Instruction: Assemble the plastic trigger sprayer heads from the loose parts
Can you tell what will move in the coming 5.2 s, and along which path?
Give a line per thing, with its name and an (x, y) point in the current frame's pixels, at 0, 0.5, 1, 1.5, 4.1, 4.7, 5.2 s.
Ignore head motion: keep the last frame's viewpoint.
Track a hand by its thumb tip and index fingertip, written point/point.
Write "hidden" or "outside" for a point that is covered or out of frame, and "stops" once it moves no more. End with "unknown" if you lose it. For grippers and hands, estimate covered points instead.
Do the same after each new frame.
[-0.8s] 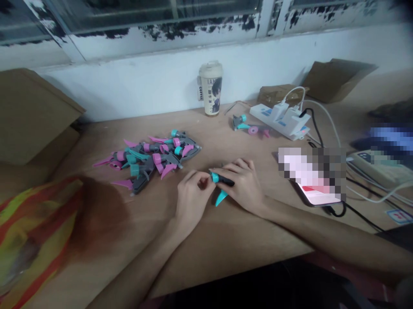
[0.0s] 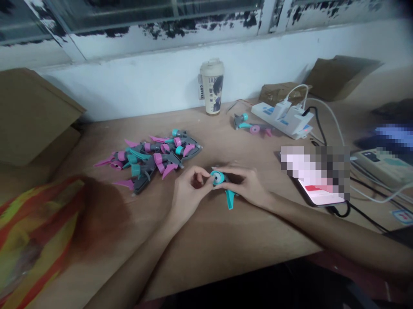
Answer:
teal and grey trigger sprayer head: (225, 184) (225, 185) (226, 182) (224, 183) (207, 143) stops
pink and grey trigger sprayer head: (261, 130) (261, 130) (261, 130) (261, 130) (243, 158) (223, 186) (226, 197)
small white ring gasket: hidden hidden hidden hidden (236, 154) (218, 182) (220, 189)
left hand: (213, 180)/(209, 181) (213, 185)/(213, 183) (213, 178)/(216, 180) (204, 175)/(216, 179) (212, 177)/(211, 178) (219, 187)/(218, 181) (218, 188)/(221, 184)
right hand: (218, 188)/(213, 171) (218, 187)/(213, 173) (219, 184)/(214, 169) (218, 186)/(214, 170) (238, 160)/(234, 153) (221, 185)/(217, 181) (223, 192)/(216, 195)

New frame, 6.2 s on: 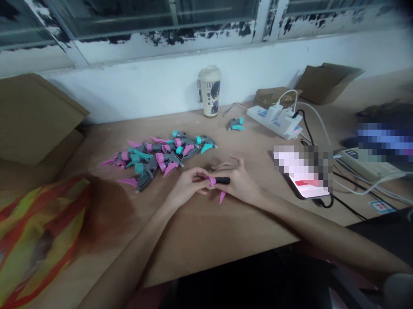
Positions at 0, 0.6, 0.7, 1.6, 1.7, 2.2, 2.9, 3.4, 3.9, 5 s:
pink and grey trigger sprayer head: (219, 183) (219, 182) (218, 182) (220, 180) (219, 180) (225, 171) (218, 178) stops
small white ring gasket: hidden hidden hidden hidden hidden (200, 164) (210, 173) (210, 174) (211, 175) hidden
left hand: (213, 182)/(211, 178) (213, 181)/(212, 177) (213, 181)/(212, 177) (210, 177)/(210, 178) (210, 178)/(212, 178) (197, 166)/(199, 167) (207, 174)/(205, 176) (208, 175)/(204, 177) (212, 178)/(209, 175) (210, 176)/(210, 176)
right hand: (212, 186)/(205, 179) (209, 185)/(207, 177) (209, 185)/(208, 177) (214, 179)/(210, 174) (215, 178)/(210, 173) (216, 175)/(216, 163) (211, 182)/(209, 169) (210, 183)/(209, 170) (211, 183)/(208, 170) (212, 179)/(209, 171)

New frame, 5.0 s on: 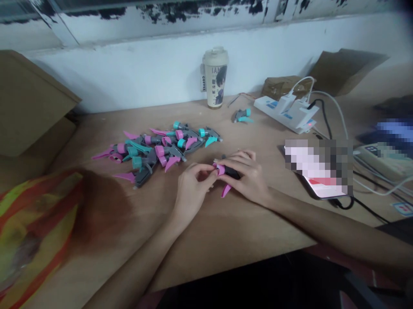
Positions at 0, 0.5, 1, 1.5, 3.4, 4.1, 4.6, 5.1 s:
pink and grey trigger sprayer head: (227, 174) (227, 176) (227, 174) (227, 175) (220, 155) (198, 161) (196, 157) (196, 157)
teal and grey trigger sprayer head: (243, 115) (243, 115) (243, 115) (243, 115) (243, 115) (243, 115) (243, 115) (233, 122)
left hand: (216, 172)/(216, 172) (217, 172)/(217, 172) (216, 173)/(216, 174) (215, 170)/(218, 169) (215, 172)/(210, 163) (202, 165)/(200, 160) (210, 169)/(209, 166) (213, 169)/(213, 167)
right hand: (218, 175)/(214, 166) (216, 180)/(216, 167) (218, 176)/(216, 165) (218, 178)/(218, 163) (234, 120)/(246, 127) (203, 152)/(211, 156) unknown

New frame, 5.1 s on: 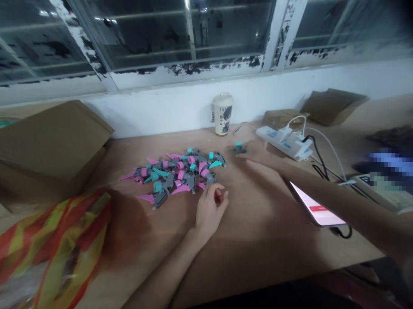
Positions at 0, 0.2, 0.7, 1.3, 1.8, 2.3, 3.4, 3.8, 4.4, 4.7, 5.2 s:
teal and grey trigger sprayer head: (240, 149) (244, 179) (230, 193) (235, 197) (238, 191) (237, 198) (240, 196) (239, 189) (238, 190) (238, 192) (239, 195)
small white ring gasket: hidden hidden hidden (238, 203) (240, 196) hidden hidden (228, 186) (236, 194) (236, 195) hidden
left hand: (225, 194)/(224, 192) (225, 187)/(224, 182) (236, 195)/(230, 194) (245, 208)/(233, 200) (237, 201)/(237, 194) (238, 206)/(235, 203) (231, 201)/(231, 204) (223, 188)/(224, 190) (232, 193)/(232, 196) (232, 195)/(231, 197) (234, 199)/(235, 198)
right hand: (238, 159)/(242, 155) (246, 188)/(241, 178) (234, 216)/(227, 193) (239, 212)/(233, 197) (238, 201)/(237, 189) (236, 209)/(233, 203) (236, 200)/(235, 197) (235, 200)/(238, 190) (235, 204)/(237, 191) stops

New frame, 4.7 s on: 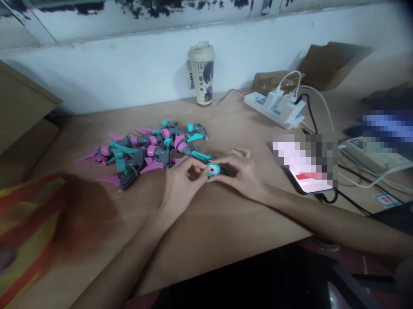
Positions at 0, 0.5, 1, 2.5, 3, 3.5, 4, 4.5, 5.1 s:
pink and grey trigger sprayer head: (183, 157) (183, 157) (183, 157) (183, 157) (189, 159) (211, 158) (213, 153) (214, 143) (213, 140)
teal and grey trigger sprayer head: (214, 167) (215, 169) (217, 169) (200, 142) hidden hidden hidden hidden hidden
pile of pink and teal sprayer heads: (143, 153) (143, 153) (143, 153) (153, 150) (162, 145) (188, 137) (193, 133) (194, 129) (196, 125)
left hand: (207, 170)/(206, 173) (209, 175)/(210, 173) (211, 176)/(211, 179) (101, 145)/(112, 150) unknown
right hand: (211, 180)/(212, 166) (213, 178)/(211, 168) (213, 178)/(210, 169) (196, 142)/(201, 129) (186, 130)/(192, 121) (210, 121)/(215, 113) (210, 169)/(212, 134) unknown

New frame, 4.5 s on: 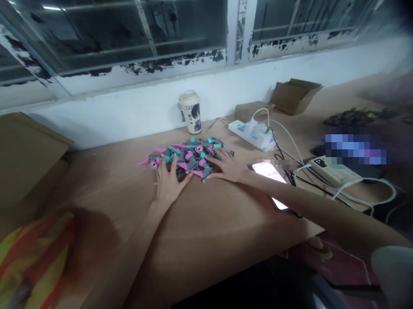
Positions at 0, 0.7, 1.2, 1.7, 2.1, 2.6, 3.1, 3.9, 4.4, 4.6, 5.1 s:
pink and grey trigger sprayer head: (204, 172) (203, 170) (201, 171) (208, 199) (205, 195) (206, 205) (204, 207) (205, 204) (205, 198) (209, 191) (204, 195)
small white ring gasket: hidden hidden hidden hidden hidden hidden hidden hidden (193, 193) (179, 186) (192, 194)
left hand: (191, 175)/(176, 155) (190, 168)/(191, 161) (190, 179)/(196, 171) (205, 210)/(214, 209) (184, 192)/(184, 185) (197, 207)/(197, 194) (197, 205)/(195, 198) (196, 202)/(193, 198) (188, 197)/(190, 197) (174, 189)/(176, 190) (189, 192)/(191, 198)

